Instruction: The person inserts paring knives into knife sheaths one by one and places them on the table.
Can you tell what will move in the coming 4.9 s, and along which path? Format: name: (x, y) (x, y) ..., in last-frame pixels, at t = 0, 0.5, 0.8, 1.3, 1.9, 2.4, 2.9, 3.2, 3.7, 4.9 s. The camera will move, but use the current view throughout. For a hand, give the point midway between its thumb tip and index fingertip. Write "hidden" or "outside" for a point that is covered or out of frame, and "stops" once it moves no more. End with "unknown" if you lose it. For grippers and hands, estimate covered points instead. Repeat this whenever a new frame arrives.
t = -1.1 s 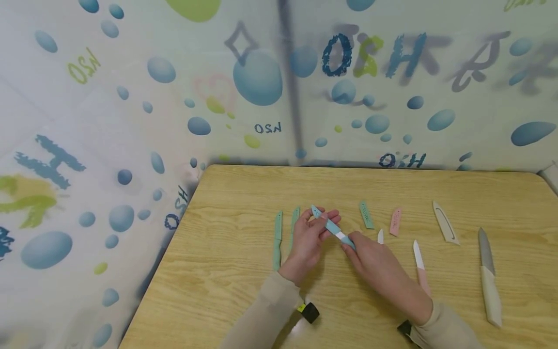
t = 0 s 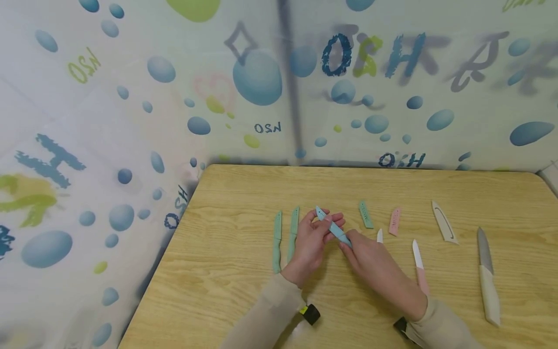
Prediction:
blue paring knife: (349, 243) (345, 247) (335, 253) (320, 248) (314, 246) (315, 249) (315, 255) stops
blue knife sheath: (330, 223) (334, 222) (327, 221) (316, 220) (314, 221) (316, 223) (316, 228) stops
green knife sheath: (365, 215) (365, 215) (365, 215) (365, 215) (365, 215) (365, 215) (365, 215) (365, 215) (366, 215) (351, 221)
left hand: (326, 214) (333, 218) (323, 214) (310, 208) (310, 214) (310, 216) (311, 201) (300, 199) (289, 195) (327, 205)
right hand: (338, 245) (340, 252) (340, 250) (353, 244) (359, 241) (365, 238) (371, 229) (370, 218) (364, 209) (355, 220)

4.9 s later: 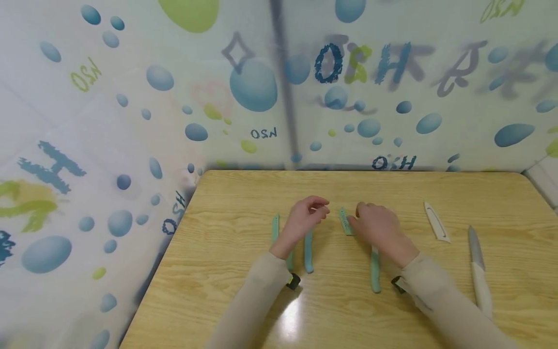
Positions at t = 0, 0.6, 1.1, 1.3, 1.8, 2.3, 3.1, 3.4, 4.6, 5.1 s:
green paring knife: (375, 261) (375, 261) (375, 261) (375, 261) (371, 254) (372, 253) (371, 237) (371, 232) (360, 234) (359, 234)
green knife sheath: (346, 222) (347, 225) (343, 216) (339, 212) (326, 200) (316, 203) (312, 204) (312, 206) stops
left hand: (323, 206) (342, 212) (339, 213) (339, 204) (325, 190) (315, 192) (309, 194) (307, 197) (305, 200) (307, 201)
right hand: (350, 221) (378, 223) (380, 236) (376, 244) (372, 261) (373, 266) (368, 242) (366, 238) (354, 240) (352, 241)

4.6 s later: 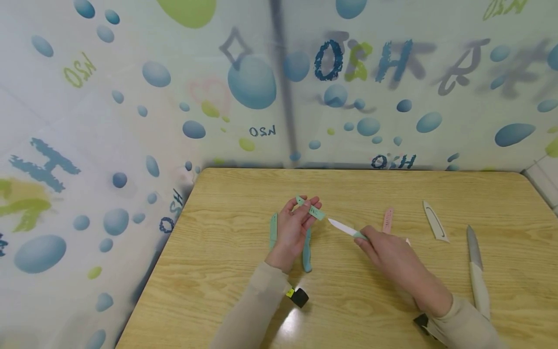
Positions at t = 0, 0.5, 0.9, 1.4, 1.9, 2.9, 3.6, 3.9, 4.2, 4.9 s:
green knife sheath: (310, 208) (312, 209) (313, 211) (313, 212) (312, 213) (312, 213) (313, 214) (315, 215) stops
left hand: (304, 199) (306, 200) (306, 201) (305, 202) (304, 202) (305, 204) (307, 205) (308, 206) (308, 207) (313, 208)

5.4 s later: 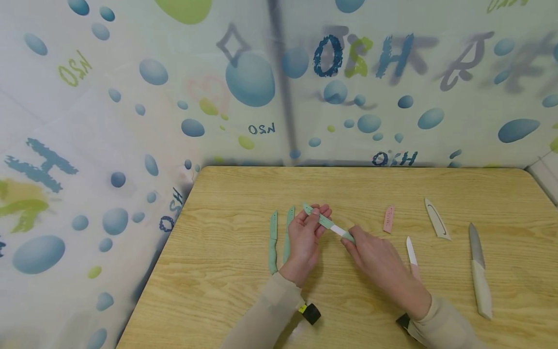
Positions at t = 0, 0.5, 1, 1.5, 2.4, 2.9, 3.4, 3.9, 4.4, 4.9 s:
green paring knife: (350, 238) (350, 239) (353, 239) (351, 239) (346, 244) (325, 249) (323, 249) (331, 254) stops
green knife sheath: (319, 217) (326, 221) (327, 221) (328, 222) (331, 218) (323, 220) stops
left hand: (314, 207) (323, 211) (323, 211) (326, 212) (312, 205) (278, 202) (268, 204) (269, 203) (272, 203) (273, 205)
right hand: (342, 241) (341, 241) (341, 242) (340, 240) (339, 243) (327, 246) (323, 248) (335, 236) (379, 206) (383, 213)

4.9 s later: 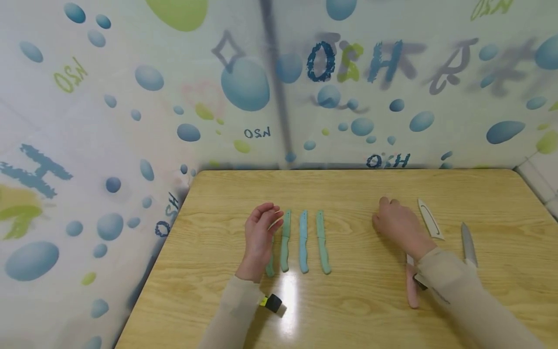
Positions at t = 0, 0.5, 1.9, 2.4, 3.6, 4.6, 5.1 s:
pink paring knife: (411, 273) (409, 283) (414, 271) (414, 271) (414, 271) (409, 270) (402, 258)
pink knife sheath: hidden hidden (364, 230) (363, 231) (342, 213) (310, 209) (301, 208)
left hand: (269, 207) (270, 209) (361, 224) (360, 221) (345, 203) (309, 200) (299, 201)
right hand: (377, 214) (362, 219) (387, 211) (389, 213) (392, 230) (397, 260) (392, 255)

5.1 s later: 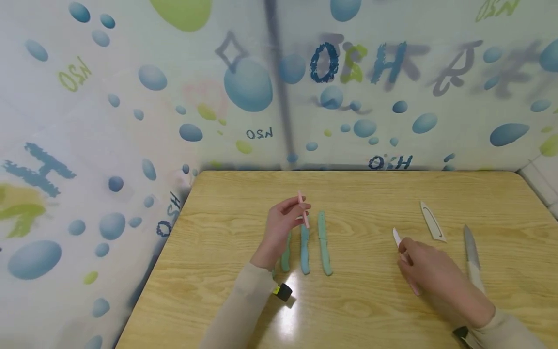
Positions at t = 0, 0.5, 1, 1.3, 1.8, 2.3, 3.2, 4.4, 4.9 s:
pink paring knife: (405, 260) (405, 260) (409, 253) (404, 247) (399, 241) (387, 239) (360, 240) (351, 243) (348, 242)
right hand: (395, 257) (401, 260) (403, 254) (398, 248) (388, 242) (379, 241) (350, 243) (342, 246) (340, 245)

